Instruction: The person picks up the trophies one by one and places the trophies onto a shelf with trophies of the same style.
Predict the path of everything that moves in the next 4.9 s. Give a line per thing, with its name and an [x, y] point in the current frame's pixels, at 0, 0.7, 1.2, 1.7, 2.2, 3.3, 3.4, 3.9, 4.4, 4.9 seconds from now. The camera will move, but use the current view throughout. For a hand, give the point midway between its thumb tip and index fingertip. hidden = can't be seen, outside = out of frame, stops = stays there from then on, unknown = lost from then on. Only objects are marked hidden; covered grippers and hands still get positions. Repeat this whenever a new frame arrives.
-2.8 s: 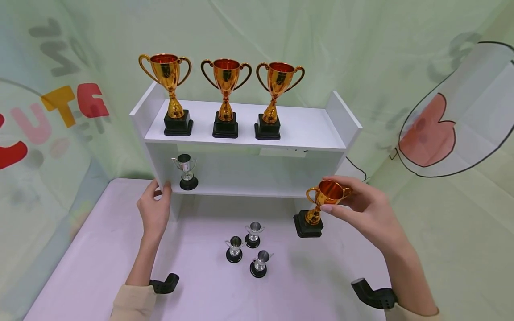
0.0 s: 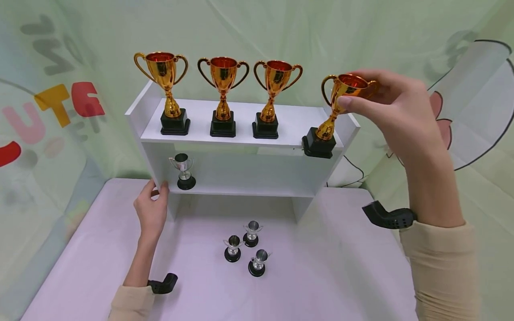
gold trophy with square black base: [334, 114] [322, 105] stops
right hand: [356, 93] [340, 82] [336, 80] [340, 82] [355, 87] [364, 139] [362, 146] [345, 175] [326, 197] [308, 219]

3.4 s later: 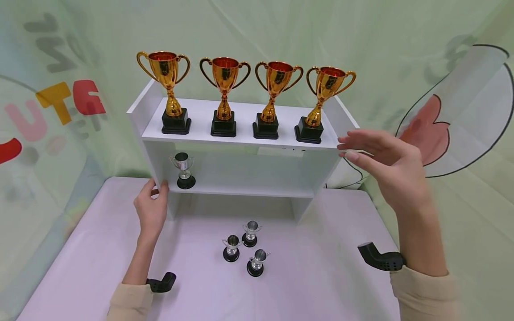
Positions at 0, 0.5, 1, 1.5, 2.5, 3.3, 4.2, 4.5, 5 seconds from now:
right hand: [361, 147] [344, 176] [325, 197] [307, 219] [280, 249] [272, 256] [269, 258] [272, 256] [274, 251]

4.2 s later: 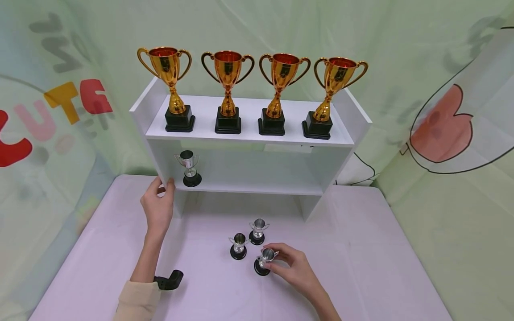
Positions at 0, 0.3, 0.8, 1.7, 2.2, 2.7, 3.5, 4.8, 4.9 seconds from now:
small silver trophy with round black base: [265, 261] [267, 260] [269, 254] [265, 230] [260, 219] [253, 204] [240, 182] [231, 170] [231, 170]
right hand: [277, 257] [279, 255] [281, 251] [276, 227] [273, 214] [266, 199] [252, 174] [242, 161] [242, 161]

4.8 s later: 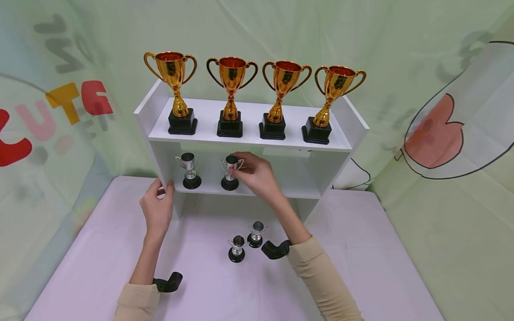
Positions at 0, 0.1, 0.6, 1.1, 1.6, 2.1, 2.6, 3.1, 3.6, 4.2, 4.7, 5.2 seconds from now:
right hand: [242, 164] [242, 164] [246, 164] [256, 170] [267, 189] [273, 214] [273, 222] [271, 224] [269, 226] [269, 228] [272, 228] [276, 228]

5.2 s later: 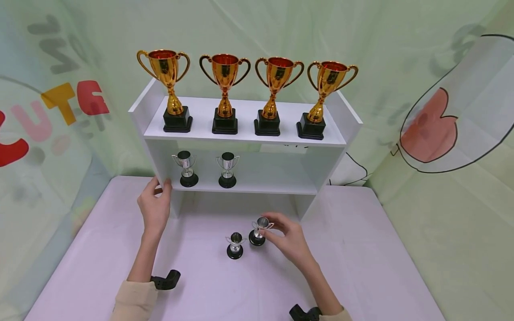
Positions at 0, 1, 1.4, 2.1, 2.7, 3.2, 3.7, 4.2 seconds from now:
small silver trophy with round black base: [259, 231] [266, 224] [266, 211] [267, 190] [265, 176] [263, 173] stops
right hand: [273, 225] [280, 219] [282, 207] [283, 184] [280, 164] [277, 161] [281, 162] [288, 178]

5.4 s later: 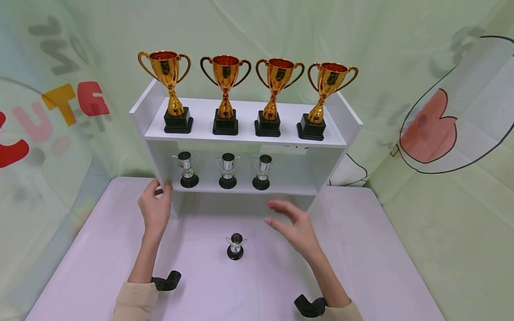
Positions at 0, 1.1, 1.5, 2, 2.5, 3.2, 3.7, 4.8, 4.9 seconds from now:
small silver trophy with round black base: [236, 246] [236, 246] [236, 246] [236, 246] [236, 246] [241, 248] [250, 245] [278, 220] [281, 216]
right hand: [279, 213] [259, 235] [251, 237] [246, 240] [247, 241] [251, 240] [261, 237] [291, 213] [294, 209]

